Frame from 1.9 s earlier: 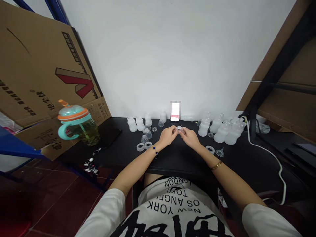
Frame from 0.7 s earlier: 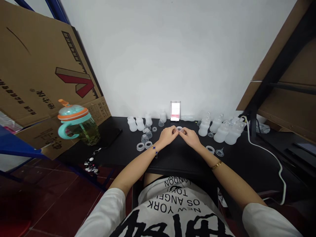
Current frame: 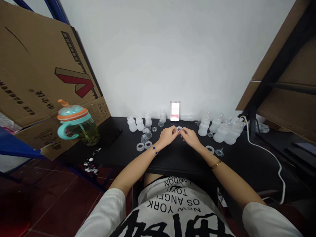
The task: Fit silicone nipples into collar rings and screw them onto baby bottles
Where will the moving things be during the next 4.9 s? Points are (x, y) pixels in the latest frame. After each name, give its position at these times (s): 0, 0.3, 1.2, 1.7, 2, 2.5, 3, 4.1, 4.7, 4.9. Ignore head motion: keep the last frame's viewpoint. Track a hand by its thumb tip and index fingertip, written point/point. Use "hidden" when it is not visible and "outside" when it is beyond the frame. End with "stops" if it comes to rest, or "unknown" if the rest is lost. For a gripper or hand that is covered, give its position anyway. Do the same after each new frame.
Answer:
left hand: (177, 131)/(176, 134) (177, 130)/(176, 134) (179, 128)/(179, 128) (179, 129)/(179, 129) stops

